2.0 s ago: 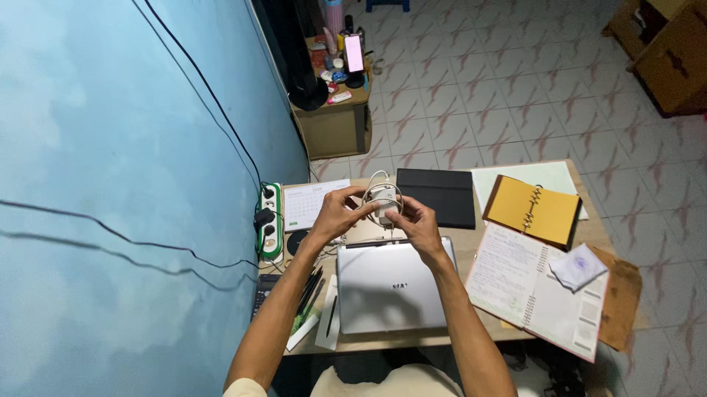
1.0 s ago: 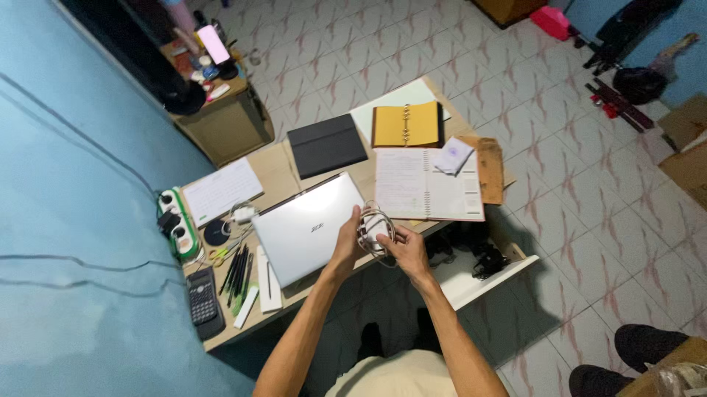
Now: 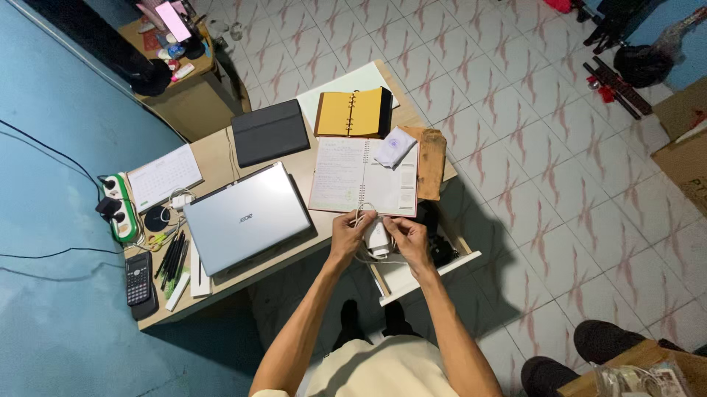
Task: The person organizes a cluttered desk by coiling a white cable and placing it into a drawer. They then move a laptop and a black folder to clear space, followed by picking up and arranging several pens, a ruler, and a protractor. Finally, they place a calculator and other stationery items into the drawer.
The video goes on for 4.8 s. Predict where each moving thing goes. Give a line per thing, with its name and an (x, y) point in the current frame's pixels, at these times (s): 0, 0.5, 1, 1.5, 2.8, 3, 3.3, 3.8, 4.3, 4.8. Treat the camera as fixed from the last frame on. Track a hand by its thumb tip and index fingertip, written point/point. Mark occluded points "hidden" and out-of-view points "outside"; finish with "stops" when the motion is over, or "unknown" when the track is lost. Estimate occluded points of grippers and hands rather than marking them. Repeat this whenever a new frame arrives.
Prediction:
white charger with coiled cable: (377, 237) (362, 216) (317, 210) (306, 207) (322, 224) (332, 212) (350, 200) (385, 216) (431, 230) (425, 242)
left hand: (373, 213)/(376, 217) (343, 194)/(353, 201) (304, 197)/(311, 198) (296, 194)/(306, 197) (339, 213)/(325, 196) (317, 203)/(331, 199) (346, 215)/(348, 204) (386, 249)/(387, 252) (425, 268)/(427, 273) (416, 269)/(415, 274)
right hand: (388, 222)/(384, 229) (365, 240)/(351, 240) (362, 218)/(350, 222) (354, 217)/(344, 226) (342, 233)/(344, 210) (352, 224)/(356, 203) (369, 217)/(377, 199) (398, 249)/(407, 238) (440, 268)/(445, 258) (448, 265)/(447, 260)

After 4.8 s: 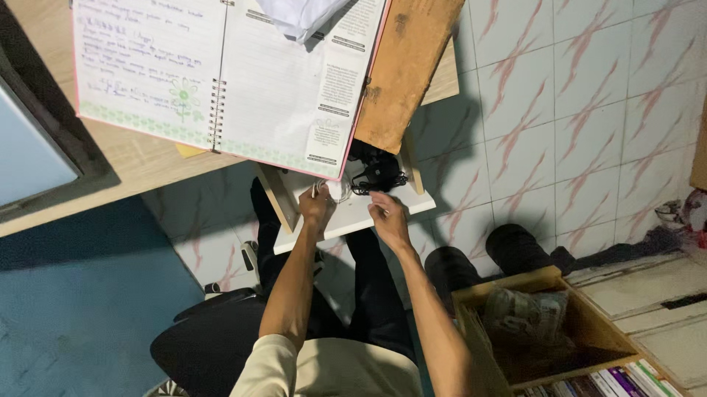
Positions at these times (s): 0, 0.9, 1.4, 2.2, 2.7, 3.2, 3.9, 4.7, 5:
white charger with coiled cable: (337, 190) (334, 200) (332, 201) (343, 212) (336, 203) (334, 266) stops
left hand: (326, 184)/(325, 187) (321, 192)/(324, 197) (320, 195)/(322, 193) (327, 205)/(328, 205) (330, 219)/(330, 209) (288, 285)/(293, 278) outside outside outside
right hand: (371, 206)/(372, 194) (351, 210)/(349, 197) (341, 191)/(345, 185) (351, 195)/(354, 190) (357, 200)/(357, 201) (302, 287)/(302, 274) outside outside outside

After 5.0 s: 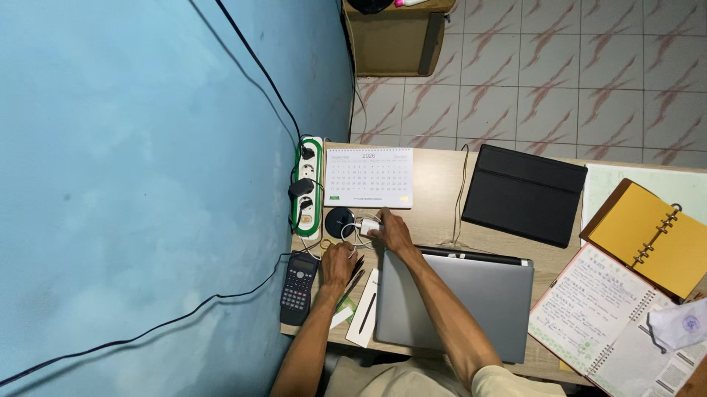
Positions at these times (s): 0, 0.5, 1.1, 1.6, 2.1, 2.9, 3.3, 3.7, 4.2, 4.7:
white charger with looped cable: (367, 226) (380, 221) (401, 326) outside outside outside outside outside outside (564, 385)
left hand: (356, 253)/(351, 249) (350, 233)/(347, 232) (359, 271)/(364, 259) outside/(423, 363) outside outside outside outside outside/(531, 393) (503, 374)/(493, 357)
right hand: (369, 234)/(380, 219) (381, 222)/(388, 210) (398, 289)/(393, 274) (445, 389)/(440, 362) outside outside outside outside outside (518, 376)/(517, 365)

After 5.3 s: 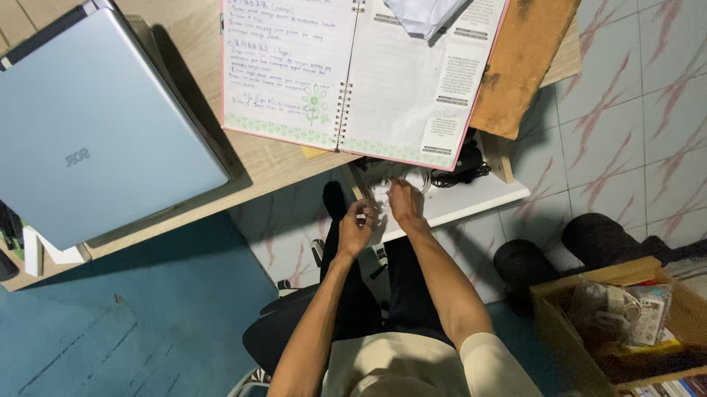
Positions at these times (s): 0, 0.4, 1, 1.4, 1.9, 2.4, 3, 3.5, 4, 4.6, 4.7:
white charger with looped cable: (382, 195) (370, 207) (370, 207) (370, 207) (370, 207) hidden hidden hidden hidden hidden hidden
white-fronted desk drawer: (436, 184) (436, 184) (436, 184) (429, 188) (421, 162) hidden hidden hidden hidden hidden hidden
silver Acer laptop: (88, 143) (88, 143) (88, 143) (88, 143) (88, 143) (88, 143) (88, 143) (88, 143) (88, 143) (110, 175) (106, 167)
left hand: (371, 217)/(367, 202) (373, 220)/(369, 204) (367, 242)/(351, 227) (372, 258)/(377, 251) (340, 226)/(350, 215) (346, 259)/(345, 238) (232, 350)/(258, 318) (94, 367)/(121, 328) outside outside outside
right hand: (390, 194)/(392, 185) (382, 208)/(370, 189) (414, 226)/(423, 220) (474, 228)/(447, 224) (465, 188)/(440, 184) (404, 218)/(378, 204) (251, 340)/(245, 303) (96, 368)/(97, 329) (103, 195)/(102, 161) (75, 111)/(140, 72) (73, 104)/(141, 62)

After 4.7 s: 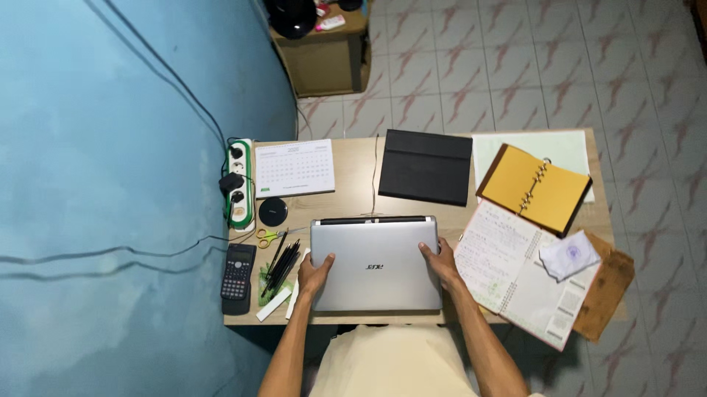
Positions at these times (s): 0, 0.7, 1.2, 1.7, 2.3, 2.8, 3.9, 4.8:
silver Acer laptop: (374, 265) (384, 257) (386, 256) (388, 248) (393, 235) (393, 210) (395, 186) (390, 181)
black folder case: (425, 167) (425, 167) (425, 170) (478, 153) (517, 214) (530, 241) (538, 278) (521, 282)
left hand: (334, 258)/(318, 256) (345, 248)/(331, 250) (345, 243)/(331, 252) (346, 230)/(336, 241) (356, 210)/(344, 219) (356, 182)/(346, 188) (352, 165)/(337, 175) (343, 190)/(321, 181)
right hand: (419, 246)/(435, 239) (459, 203)/(477, 208) (456, 194)/(455, 201) (499, 183)/(500, 180) (535, 254)/(538, 248) (548, 289)/(549, 285) (531, 326)/(539, 325) (499, 330)/(509, 351)

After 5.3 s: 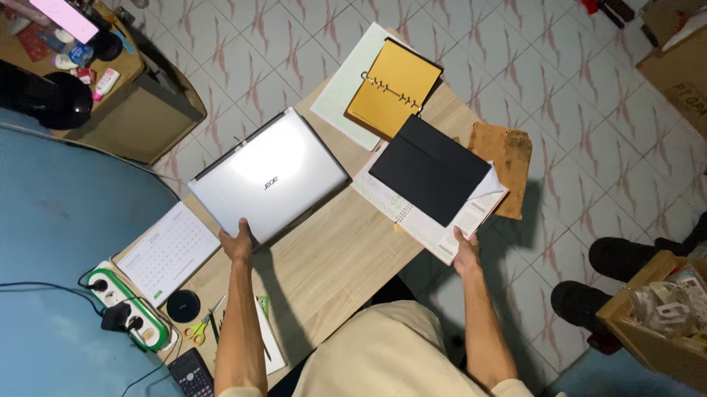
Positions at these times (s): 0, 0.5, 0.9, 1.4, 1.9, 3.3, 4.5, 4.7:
open spiral notebook: (426, 196) (422, 202) (426, 199) (443, 199) stops
slim white stylus box: (267, 340) (267, 340) (267, 340) (267, 340) (270, 332) outside outside outside
left hand: (245, 218)/(226, 226) (247, 217)/(223, 226) (255, 229)/(228, 231) (264, 281)/(259, 275) (265, 368)/(260, 365) (257, 380)/(242, 366) outside/(224, 394) outside
right hand: (454, 226)/(456, 220) (455, 226)/(456, 224) (482, 200)/(515, 197) (331, 238)/(330, 241) (301, 306)/(287, 282) (280, 362)/(282, 354) (248, 311)/(233, 306) (239, 302)/(229, 306)

